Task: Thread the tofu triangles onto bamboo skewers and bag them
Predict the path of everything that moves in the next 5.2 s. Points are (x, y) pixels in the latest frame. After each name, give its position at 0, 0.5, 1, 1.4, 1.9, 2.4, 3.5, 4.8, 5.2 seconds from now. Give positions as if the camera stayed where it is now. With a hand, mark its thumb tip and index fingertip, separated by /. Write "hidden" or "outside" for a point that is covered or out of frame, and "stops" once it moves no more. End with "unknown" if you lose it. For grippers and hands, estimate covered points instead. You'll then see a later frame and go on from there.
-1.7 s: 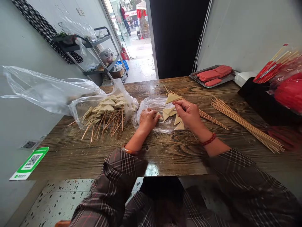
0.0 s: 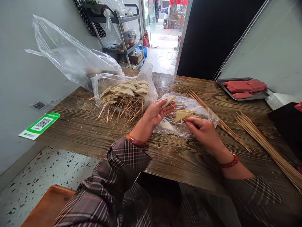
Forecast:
bamboo skewer: (184, 120) (183, 120) (184, 120) (183, 119) (182, 119) (182, 118) (182, 119) (211, 93) (209, 95)
tofu triangle: (182, 115) (182, 115) (182, 115) (182, 114) (181, 114) (181, 114) (178, 112) (213, 98) (211, 99)
tofu triangle: (169, 100) (169, 100) (173, 101) (174, 103) (175, 104) (178, 106) (175, 105) (211, 88) (208, 90)
tofu triangle: hidden hidden hidden hidden hidden hidden hidden (182, 110) (174, 101)
left hand: (167, 100)/(171, 100) (168, 100)/(171, 100) (172, 100)/(172, 100) (174, 103)/(175, 104) (177, 104)/(176, 104) (180, 106)/(178, 106) (178, 101)/(179, 105) (184, 112)/(185, 112) (173, 101)/(172, 99)
right hand: (187, 123)/(181, 121) (186, 123)/(181, 121) (187, 122)/(182, 121) (186, 122)/(181, 120) (184, 121)/(180, 120) (184, 121)/(180, 120) (183, 122)/(179, 122) (213, 103)/(205, 106) (211, 105)/(204, 108)

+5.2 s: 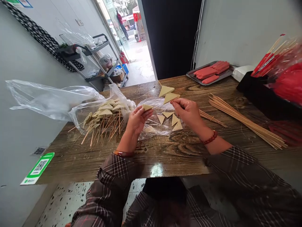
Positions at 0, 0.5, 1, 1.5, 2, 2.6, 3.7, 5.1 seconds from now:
bamboo skewer: (168, 95) (159, 120) (159, 123) stops
tofu triangle: (170, 97) (157, 117) (158, 120) stops
tofu triangle: (165, 91) (150, 113) stops
tofu triangle: (147, 108) (139, 107) (140, 108) (140, 108) (140, 108) (140, 108) (141, 109) (143, 110)
left hand: (146, 108)/(144, 107) (138, 108)/(139, 108) (137, 108)/(140, 105) (137, 109)/(139, 105) (137, 109)/(140, 105) (138, 109)/(140, 106) (141, 109)/(141, 108) (142, 108)/(148, 108)
right hand: (172, 102)/(170, 106) (163, 121)/(161, 123) (162, 124)/(161, 125) stops

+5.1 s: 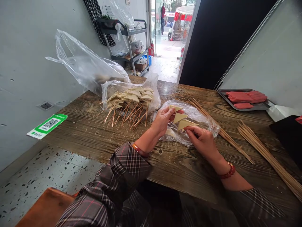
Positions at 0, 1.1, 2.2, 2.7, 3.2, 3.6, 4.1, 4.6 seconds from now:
bamboo skewer: (184, 127) (182, 127) (138, 112) (124, 99) hidden hidden hidden hidden
tofu triangle: (184, 124) (181, 121) (136, 107) (122, 96) hidden hidden hidden hidden
tofu triangle: (179, 117) (176, 116) (129, 102) (118, 94) hidden hidden hidden hidden
tofu triangle: (176, 109) (174, 110) (121, 99) (114, 92) hidden hidden hidden hidden
right hand: (187, 131)/(183, 131) (185, 130)/(182, 132) (141, 114)/(143, 117) (125, 99)/(126, 105) (140, 93)/(143, 98) (228, 110)/(227, 113) (196, 119)/(192, 120) (182, 155)/(176, 152)

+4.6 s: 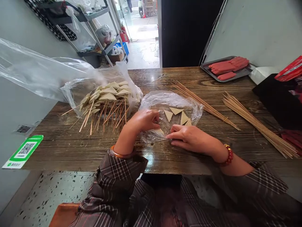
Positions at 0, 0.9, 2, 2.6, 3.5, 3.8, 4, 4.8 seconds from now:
bamboo skewer: hidden hidden hidden (199, 100) (192, 84) (186, 97) (187, 86) (176, 113)
tofu triangle: (159, 132) hidden (161, 132) (161, 103) (163, 105) (159, 104) (163, 107) (157, 103)
small clear plastic bag: (170, 115) (165, 119) (163, 122) (166, 123) stops
left hand: (158, 127)/(156, 123) (160, 137)/(160, 134) (162, 134)/(158, 134) (162, 101)/(155, 101) (163, 105)/(161, 103) (162, 107)/(159, 104) (167, 109)/(162, 108) (158, 103)/(152, 104)
right hand: (171, 143)/(167, 141) (187, 125)/(186, 119) (185, 120)/(180, 118) (197, 101)/(196, 97) (200, 92)/(198, 92) (191, 100)/(185, 98) (193, 97)/(188, 97) (174, 114)/(175, 119)

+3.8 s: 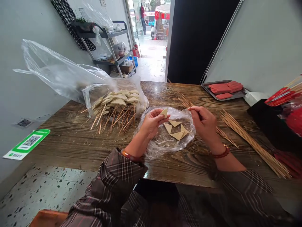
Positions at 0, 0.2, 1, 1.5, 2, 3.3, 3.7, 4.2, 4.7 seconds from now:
bamboo skewer: (189, 109) (190, 100) (178, 122) (174, 128) (173, 127) (174, 126) (171, 125) (172, 126) (174, 125)
tofu triangle: (164, 113) (168, 115) (163, 112) (158, 109) (158, 108) (161, 111) (162, 111) (167, 114) (168, 115)
left hand: (167, 115)/(164, 113) (171, 117)/(166, 117) (164, 112)/(158, 112) (156, 109)/(157, 105) (155, 109)/(157, 105) (158, 106)/(160, 106) (161, 109)/(166, 111) (165, 111)/(170, 114) (169, 112)/(172, 115)
right hand: (193, 112)/(188, 110) (195, 110)/(190, 109) (177, 123)/(178, 127) (174, 129)/(167, 124) (174, 129)/(166, 124) (174, 127)/(168, 122) (174, 128)/(167, 123) (173, 127)/(168, 122) (173, 125)/(170, 126)

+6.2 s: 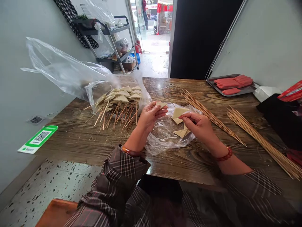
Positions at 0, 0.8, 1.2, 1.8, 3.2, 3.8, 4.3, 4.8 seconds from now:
bamboo skewer: (183, 118) (177, 125) (177, 125) (177, 125) (175, 123) (172, 119) (175, 118) (192, 102)
tofu triangle: (179, 113) (173, 121) (173, 121) (173, 120) (172, 117) (168, 114) (175, 117) (193, 102)
tofu triangle: (161, 104) (157, 105) (158, 105) (161, 106) (167, 110) (163, 106) (171, 110) (190, 95)
left hand: (163, 104)/(161, 105) (155, 104)/(159, 103) (157, 104)/(160, 103) (162, 104)/(164, 105) (164, 104)/(169, 106) (166, 104)/(168, 107) (175, 109)/(177, 110) (183, 135)/(182, 131)
right hand: (182, 118)/(179, 119) (177, 126)/(174, 127) (177, 126)/(174, 127) (177, 125)/(173, 127) (175, 123)/(173, 125) (176, 123)/(172, 123) (178, 121)/(175, 123) (195, 108)/(192, 111)

